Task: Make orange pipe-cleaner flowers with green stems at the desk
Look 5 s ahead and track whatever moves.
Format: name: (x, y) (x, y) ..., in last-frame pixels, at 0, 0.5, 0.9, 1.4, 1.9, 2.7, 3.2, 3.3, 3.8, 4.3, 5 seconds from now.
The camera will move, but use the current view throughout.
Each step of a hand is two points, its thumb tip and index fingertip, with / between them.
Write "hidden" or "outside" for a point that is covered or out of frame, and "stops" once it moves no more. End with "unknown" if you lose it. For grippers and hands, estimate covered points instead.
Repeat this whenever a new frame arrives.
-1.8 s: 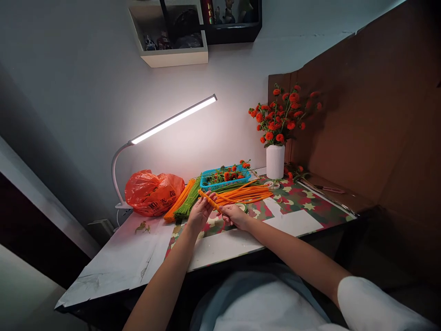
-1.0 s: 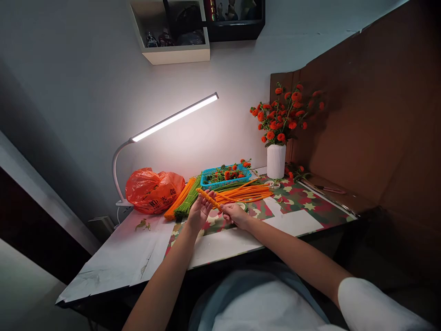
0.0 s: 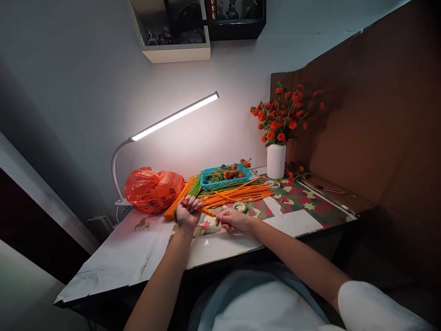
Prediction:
coiled orange pipe cleaner: (205, 211) (205, 210) (205, 210) (203, 215) (204, 213) (204, 211) (204, 209) (204, 209) (204, 204) (204, 196) (203, 201)
left hand: (188, 196)/(185, 205) (182, 197)/(186, 201) (179, 199)/(185, 204) (182, 196)/(182, 208) (181, 197)/(183, 208) (177, 197)/(185, 205) (182, 195)/(188, 203) (182, 195)/(188, 203) (185, 196)/(189, 196) (218, 203)/(218, 202) (218, 202)/(215, 205)
right hand: (213, 218)/(218, 226) (214, 214)/(218, 225) (215, 218)/(220, 225) (212, 223)/(212, 232) (214, 221)/(219, 227) (215, 219)/(218, 222) (217, 218)/(220, 221) (217, 218)/(220, 221) (218, 214)/(219, 218) (219, 207)/(221, 216) (224, 205)/(226, 214)

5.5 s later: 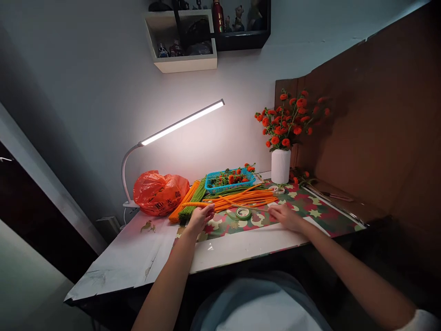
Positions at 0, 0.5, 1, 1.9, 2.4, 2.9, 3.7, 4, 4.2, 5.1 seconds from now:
coiled orange pipe cleaner: (198, 204) (200, 203) (199, 214) (195, 211) (198, 207) (201, 207) stops
green flower stem: hidden hidden (242, 187) (251, 155) (252, 200) (251, 206) (257, 208) (256, 209) (255, 209) (250, 209)
thin wooden stick: (270, 208) (284, 189) (289, 191) stops
right hand: (269, 207)/(272, 218) (278, 188)/(278, 187) (229, 194)/(228, 194) (235, 156)/(233, 159) (231, 200)/(230, 202) (231, 203)/(230, 205) (231, 205)/(229, 208) (229, 207)/(227, 210) (229, 207)/(227, 204) (235, 204)/(233, 206)

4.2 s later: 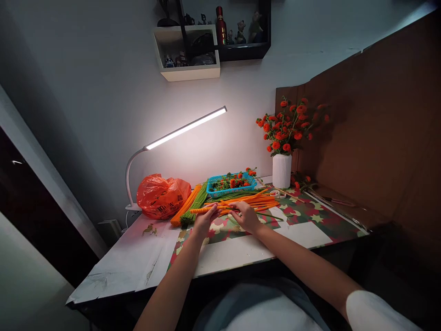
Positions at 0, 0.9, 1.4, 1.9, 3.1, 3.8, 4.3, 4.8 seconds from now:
green flower stem: (256, 213) (252, 213) (249, 215) (244, 220) (244, 223) (244, 226) (242, 226) (240, 227)
left hand: (216, 204)/(216, 204) (218, 206)/(219, 206) (205, 199)/(209, 202) (192, 202)/(195, 216) (199, 200)/(200, 215) stops
right hand: (231, 211)/(229, 208) (237, 208)/(235, 210) (234, 210)/(233, 212) (227, 219)/(227, 221) (222, 223)/(221, 225) stops

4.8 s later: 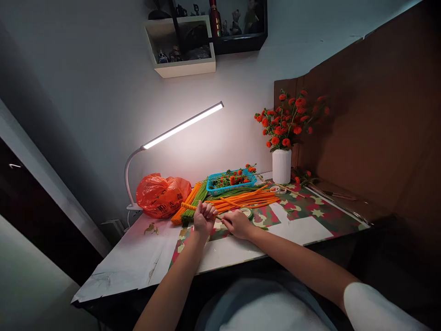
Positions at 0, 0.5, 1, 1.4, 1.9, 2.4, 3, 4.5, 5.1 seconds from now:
green flower stem: (240, 223) (236, 225) (234, 223) (230, 222) (228, 222) (228, 221) (229, 221) (235, 222) (234, 222)

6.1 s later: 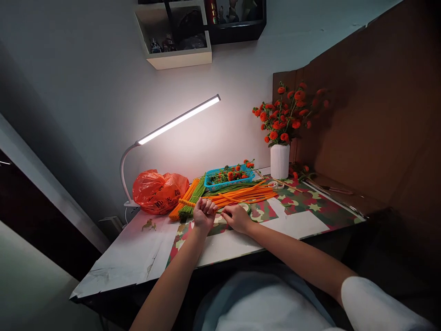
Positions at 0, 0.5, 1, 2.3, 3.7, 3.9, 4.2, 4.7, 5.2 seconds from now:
coiled orange pipe cleaner: (194, 205) (195, 205) (194, 206) (199, 205) (196, 206) (199, 204) (206, 195) (204, 196) (203, 199)
left hand: (200, 195)/(202, 210) (202, 195)/(203, 210) (203, 195)/(203, 211) (207, 195)/(206, 210) (204, 194)/(205, 209) (212, 195)/(212, 200) (225, 202)/(224, 201) (219, 198)/(220, 197) (226, 203)/(224, 207)

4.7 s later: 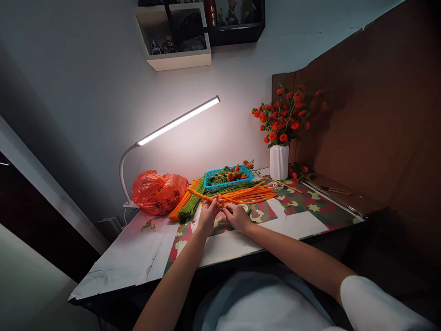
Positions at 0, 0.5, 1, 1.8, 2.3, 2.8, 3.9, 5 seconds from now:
coiled orange pipe cleaner: (203, 197) (203, 199) (203, 198) (203, 200) (204, 200) (204, 200) (206, 200) (222, 213)
green flower stem: (235, 213) (236, 212) (236, 212) (236, 213) (236, 213) (236, 213) (236, 214) (240, 233)
left hand: (219, 198)/(220, 198) (225, 204)/(223, 208) (219, 199)/(219, 202) (211, 195)/(212, 198) (213, 196)/(215, 199) (213, 196)/(215, 199) (214, 196)/(216, 200) (227, 210)/(226, 211)
right hand: (223, 209)/(224, 215) (225, 207)/(226, 214) (225, 207)/(226, 214) (225, 208)/(225, 214) (225, 209)/(226, 214) (225, 209)/(225, 215) (225, 210)/(225, 216) (228, 202)/(226, 201)

